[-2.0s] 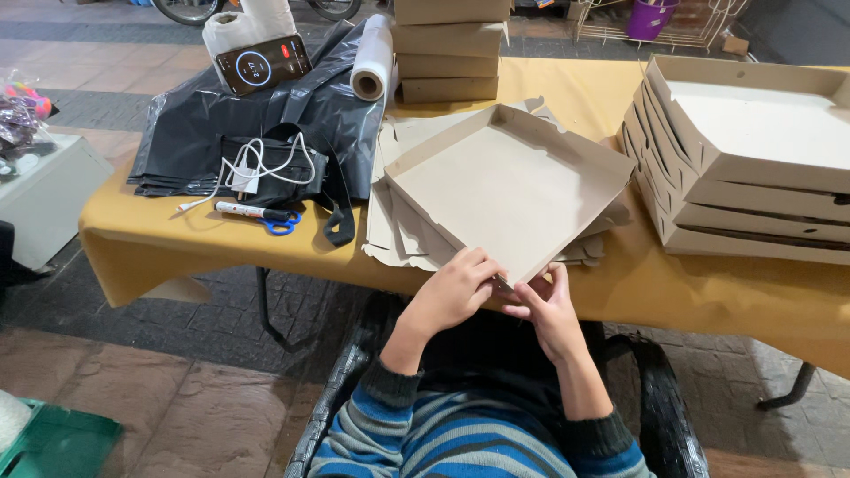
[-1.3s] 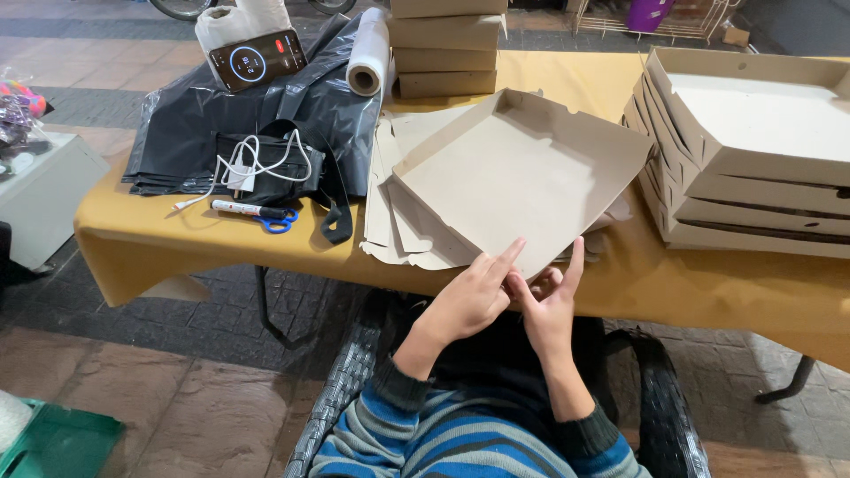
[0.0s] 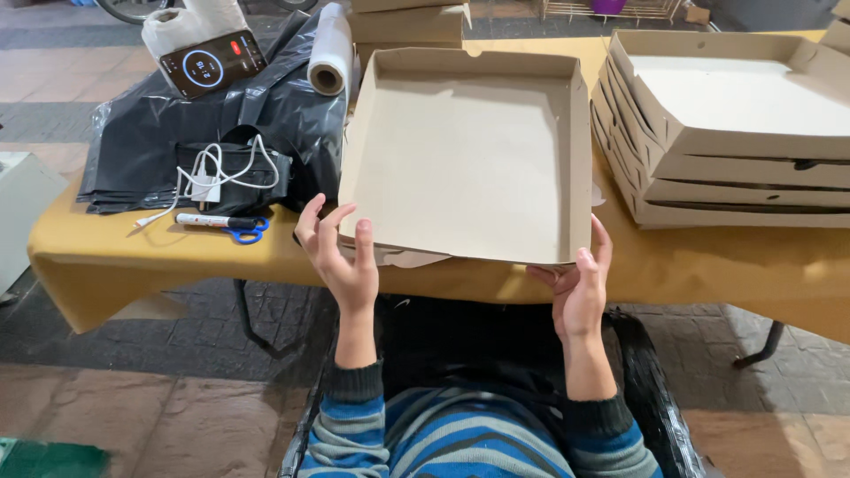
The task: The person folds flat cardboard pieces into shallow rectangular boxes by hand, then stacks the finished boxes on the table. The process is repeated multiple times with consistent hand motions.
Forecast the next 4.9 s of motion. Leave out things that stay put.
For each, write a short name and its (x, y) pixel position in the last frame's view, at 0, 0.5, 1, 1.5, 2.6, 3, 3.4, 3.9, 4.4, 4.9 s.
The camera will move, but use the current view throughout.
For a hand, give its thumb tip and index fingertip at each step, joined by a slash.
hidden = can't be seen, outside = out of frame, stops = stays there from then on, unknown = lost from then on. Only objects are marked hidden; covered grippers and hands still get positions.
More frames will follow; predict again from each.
shallow brown cardboard box: (465, 159) (557, 110) (780, 46) (813, 60) (753, 86) stops
shallow brown cardboard box: (398, 232) (398, 232) (398, 232) (398, 232) (398, 232) (478, 168) (462, 166) (453, 185) (439, 188) (437, 189)
left hand: (369, 220)/(357, 209) (511, 254)/(463, 216) (689, 140)/(654, 129) (730, 118)/(710, 103) (652, 161)/(653, 119) (522, 239)/(531, 203) (495, 222)/(494, 227) (463, 244)/(464, 245) (459, 250)/(461, 250) (459, 251)/(464, 250)
right hand: (587, 251)/(597, 220) (769, 176)/(755, 143) outside outside outside (763, 105)/(778, 97) (601, 175)/(596, 161) (570, 264)/(566, 245) (541, 271)/(543, 261) (546, 251)/(552, 254)

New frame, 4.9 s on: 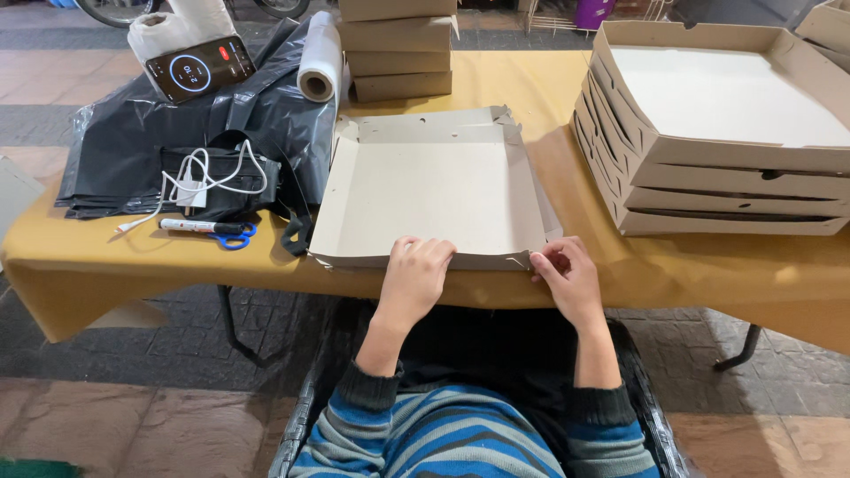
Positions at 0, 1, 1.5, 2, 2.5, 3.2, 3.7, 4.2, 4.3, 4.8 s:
shallow brown cardboard box: (429, 193) (427, 194) (433, 198) (440, 199) (450, 198) (453, 191) (455, 185) stops
left hand: (449, 255)/(454, 255) (454, 273)/(454, 261) (387, 282)/(390, 267) (434, 298)/(439, 275) (493, 335)/(507, 277) (425, 313)/(439, 288) (457, 279)/(467, 280) (501, 272)/(518, 267) (507, 277)/(520, 271) (504, 283)/(512, 277)
right hand: (534, 255)/(540, 258) (528, 252)/(543, 239) (545, 246)/(554, 237) (551, 249)/(565, 239) (523, 257)/(546, 234) (513, 257)/(529, 234) (507, 259)/(527, 228) (528, 252)/(555, 220) (527, 253)/(556, 221) (523, 261)/(547, 221)

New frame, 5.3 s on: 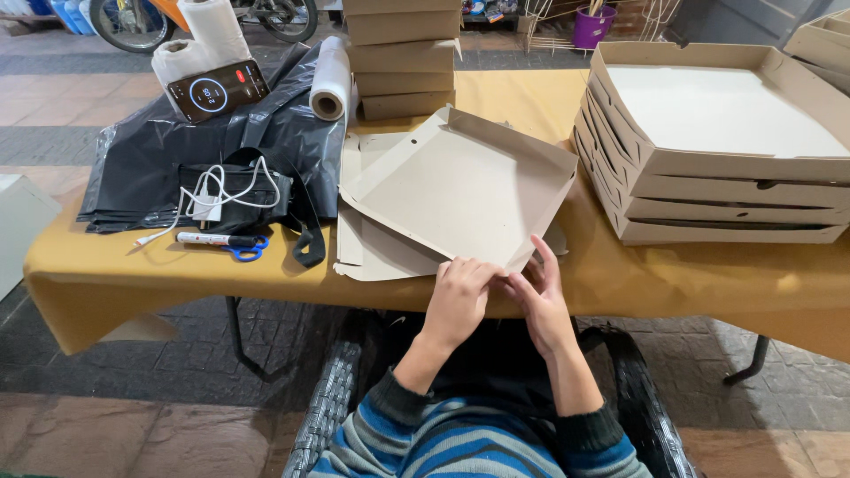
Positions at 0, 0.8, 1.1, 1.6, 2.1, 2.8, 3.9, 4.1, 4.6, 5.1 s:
shallow brown cardboard box: (461, 191) (480, 188) (479, 187) (479, 196) (479, 202) (481, 220) (453, 199) (453, 202) (450, 202) (446, 202)
left hand: (485, 285)/(503, 277) (491, 289)/(521, 272) (489, 293)/(513, 275) (408, 265)/(409, 247) (376, 267)/(385, 258) (409, 311)/(408, 306) (466, 277)/(466, 277) (481, 281)/(481, 280) stops
right hand: (514, 274)/(536, 237) (497, 283)/(553, 240) (504, 278)/(556, 237) (566, 256)/(574, 236) (590, 256)/(586, 242) (614, 250)/(606, 246) (498, 286)/(531, 238) (497, 288)/(535, 238) (501, 280)/(534, 238) (507, 281)/(535, 236)

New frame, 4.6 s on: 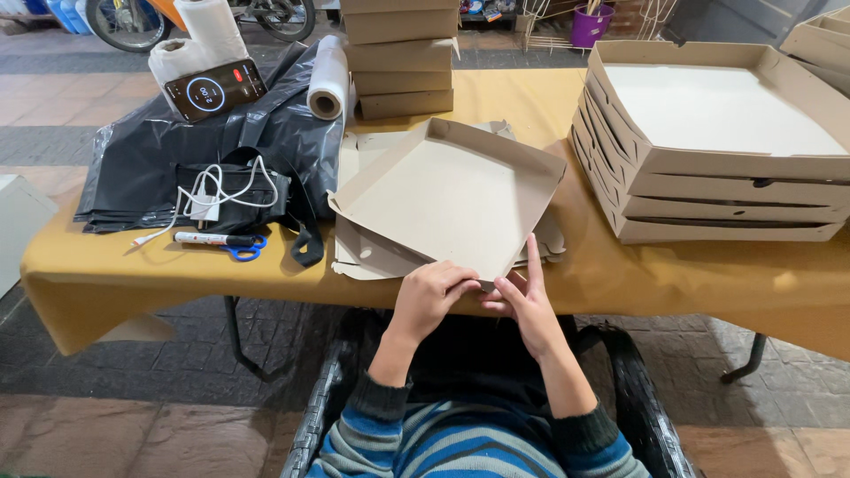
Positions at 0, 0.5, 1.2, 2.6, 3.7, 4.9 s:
shallow brown cardboard box: (449, 202) (445, 201) (461, 198) (492, 211) (472, 202) (477, 187)
left hand: (479, 282)/(478, 279) (479, 278)/(479, 278) (474, 278)/(495, 268) (396, 279)/(403, 264) (474, 291)/(477, 288) (478, 284)/(501, 266)
right hand: (500, 279)/(533, 237) (506, 281)/(534, 235) (496, 281)/(539, 239) (618, 249)/(604, 231) (519, 269)/(549, 234) (490, 282)/(545, 244)

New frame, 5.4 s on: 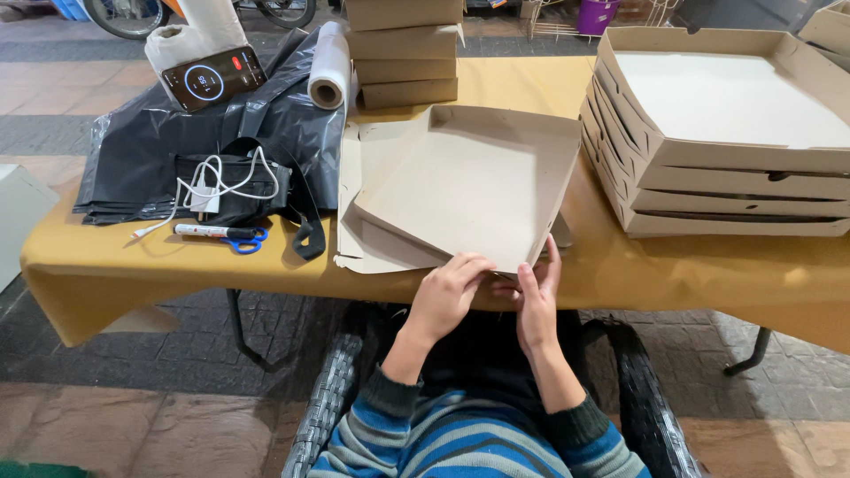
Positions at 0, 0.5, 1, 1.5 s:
shallow brown cardboard box: (471, 187) (452, 185) (478, 149) (643, 98)
left hand: (483, 277)/(496, 267) (346, 228)/(331, 216) (386, 238)/(360, 204) (513, 198)/(495, 149)
right hand: (527, 264)/(553, 236) (563, 261)/(562, 233) (628, 226)/(620, 192) outside/(830, 153)

